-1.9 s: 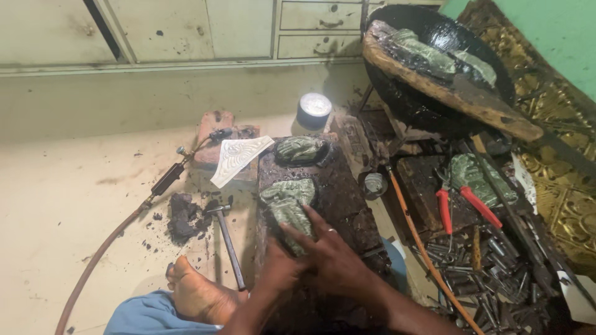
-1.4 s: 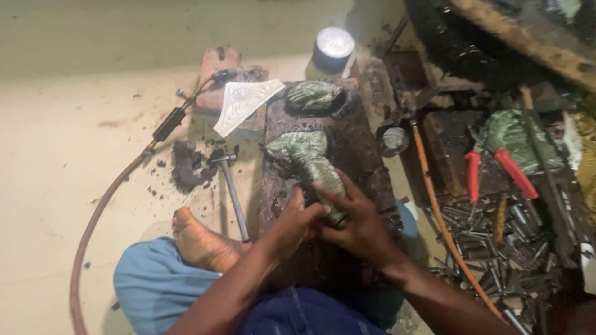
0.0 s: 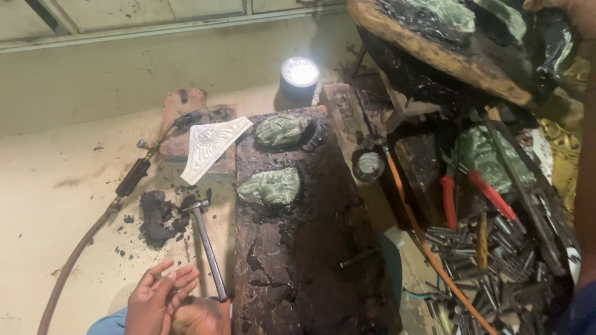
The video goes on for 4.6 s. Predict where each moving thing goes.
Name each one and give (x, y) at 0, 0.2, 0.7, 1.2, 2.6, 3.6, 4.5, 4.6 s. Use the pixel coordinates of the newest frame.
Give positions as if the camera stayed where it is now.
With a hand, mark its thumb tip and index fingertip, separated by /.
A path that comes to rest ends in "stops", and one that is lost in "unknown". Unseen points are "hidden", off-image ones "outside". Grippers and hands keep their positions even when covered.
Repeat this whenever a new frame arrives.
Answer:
elongated green embossed figure piece: (553, 45) (529, 41) hidden hidden hidden hidden hidden hidden
hammer with dark handle: hidden hidden hidden hidden (425, 246) (363, 225) (366, 218) (352, 226)
small steel chisel: (359, 259) (359, 259) (359, 259) (359, 259) hidden (313, 178) (316, 186) (317, 186)
left hand: (172, 276)/(173, 262) (171, 277)/(170, 267) (173, 275)/(172, 263) (176, 273)/(175, 261) (346, 273)/(344, 250) (314, 182)/(310, 173) (313, 192)/(314, 184) (313, 193)/(316, 182)
right hand: (424, 88)/(435, 35) (398, 94)/(401, 45) (404, 112)/(401, 69) (418, 191)/(405, 150) (429, 281)/(426, 270) (368, 267)/(367, 242) (351, 265)/(364, 235) (349, 267)/(359, 237)

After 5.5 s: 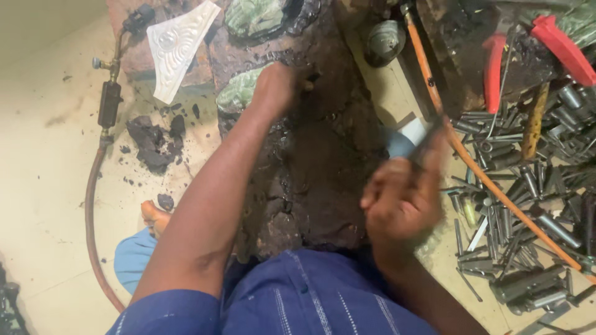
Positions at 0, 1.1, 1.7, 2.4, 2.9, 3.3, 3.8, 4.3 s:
hammer with dark handle: (445, 121) hidden (391, 98) (337, 111) (428, 112) (477, 114) (342, 113) (449, 115)
small steel chisel: (306, 78) (309, 78) (300, 57) (308, 72) hidden hidden hidden hidden
left hand: (307, 84)/(309, 73) (306, 87)/(313, 75) (302, 62)/(297, 52) (310, 86)/(311, 71) stops
right hand: (379, 165)/(410, 134) (365, 162)/(392, 128) (365, 160)/(389, 128) (337, 159)/(353, 121) (380, 146)/(410, 112) (359, 165)/(368, 142) (338, 156)/(357, 118) (390, 146)/(420, 120)

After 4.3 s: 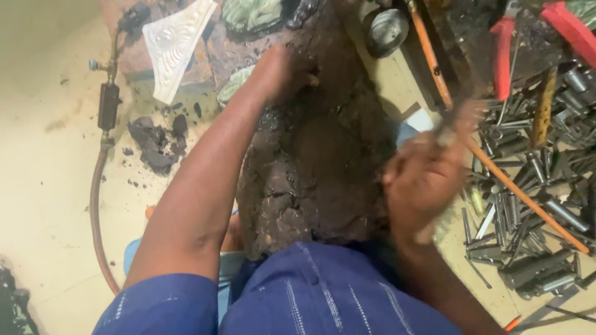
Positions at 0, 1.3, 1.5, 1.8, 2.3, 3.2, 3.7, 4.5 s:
hammer with dark handle: (461, 104) (445, 115) (345, 112) (462, 92) (438, 83) (385, 94) (384, 94) (448, 86)
small steel chisel: hidden hidden hidden hidden (282, 27) hidden hidden (228, 186)
left hand: (315, 81)/(315, 66) (315, 82)/(317, 69) (312, 83)/(313, 67) (311, 82)/(309, 63) (285, 44)/(299, 20) (311, 75)/(312, 65) (296, 82)/(301, 65) (250, 187)/(249, 178)
right hand: (402, 138)/(431, 111) (384, 144)/(389, 138) (331, 167)/(360, 119) (399, 160)/(457, 130) (390, 160)/(434, 121) (366, 156)/(391, 118) (361, 156)/(391, 117) (423, 158)/(422, 146)

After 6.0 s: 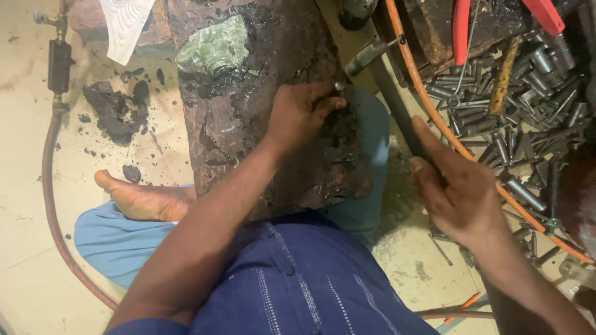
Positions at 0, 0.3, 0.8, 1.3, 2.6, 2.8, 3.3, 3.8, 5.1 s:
hammer with dark handle: (398, 107) (563, 87) (402, 118) outside (467, 93) (394, 124) (517, 82) (462, 118) (448, 61)
small steel chisel: (331, 91) (334, 92) (334, 91) (337, 90) (338, 93) (339, 93) (328, 95) (286, 81) (315, 74)
left hand: (342, 102)/(333, 96) (342, 103)/(334, 97) (344, 102)/(331, 102) (346, 99)/(333, 100) (342, 105)/(345, 93) (342, 104)/(340, 98) (338, 102)/(333, 90) (301, 84)/(291, 86) (329, 79)/(319, 74)
right hand: (415, 166)/(418, 122) (509, 157)/(539, 110) (446, 164)/(442, 130) (549, 119)/(567, 84) (461, 151)/(460, 133) (436, 159)/(439, 129) (479, 155)/(515, 116) (446, 169)/(469, 133) (450, 94)/(455, 49)

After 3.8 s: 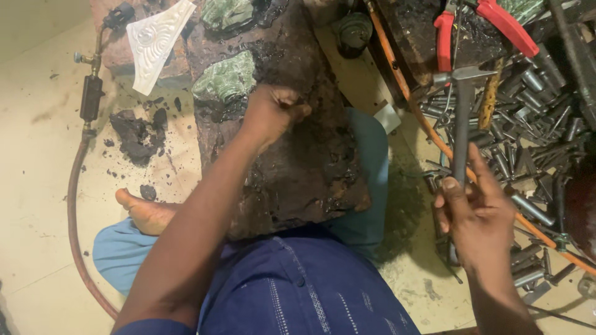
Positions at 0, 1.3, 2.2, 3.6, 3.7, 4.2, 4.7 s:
hammer with dark handle: (461, 135) (441, 83) (422, 91) (444, 92) (440, 95) (397, 112) (377, 101)
small steel chisel: (294, 105) (321, 98) (319, 98) (302, 93) (283, 100) (310, 99) (313, 101)
left hand: (308, 107)/(299, 109) (334, 102)/(325, 98) (333, 101)/(318, 102) (308, 97)/(303, 104) (293, 103)/(286, 103) (324, 103)/(309, 107) (322, 109)/(313, 103)
right hand: (449, 183)/(469, 149) (445, 112)/(446, 72) (404, 141)/(402, 110) (440, 141)/(450, 106) (439, 145)/(446, 108) (411, 158)/(410, 120) (400, 137)/(393, 105)

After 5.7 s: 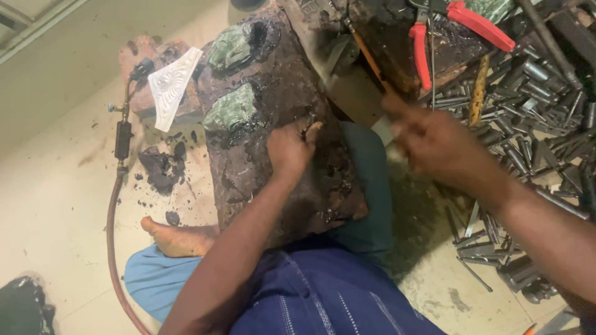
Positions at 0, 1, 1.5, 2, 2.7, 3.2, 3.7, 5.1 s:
hammer with dark handle: (377, 88) (366, 117) (387, 110) (388, 107) (346, 77) (348, 94) (343, 96) (345, 19)
small steel chisel: (307, 128) (313, 125) (273, 129) (279, 122) (308, 123) (302, 113) (316, 107) (318, 122)
left hand: (318, 124)/(312, 124) (320, 128)/(309, 126) (288, 127)/(282, 136) (294, 125)/(281, 130) (321, 123)/(311, 119) (314, 114)/(303, 109) (329, 119)/(318, 117) (325, 123)/(320, 127)
right hand: (391, 132)/(379, 105) (387, 143)/(373, 121) (410, 142)/(403, 111) (422, 149)/(414, 112) (386, 110)/(377, 71) (383, 124)/(379, 88) (380, 126)/(375, 89) (378, 98)/(368, 62)

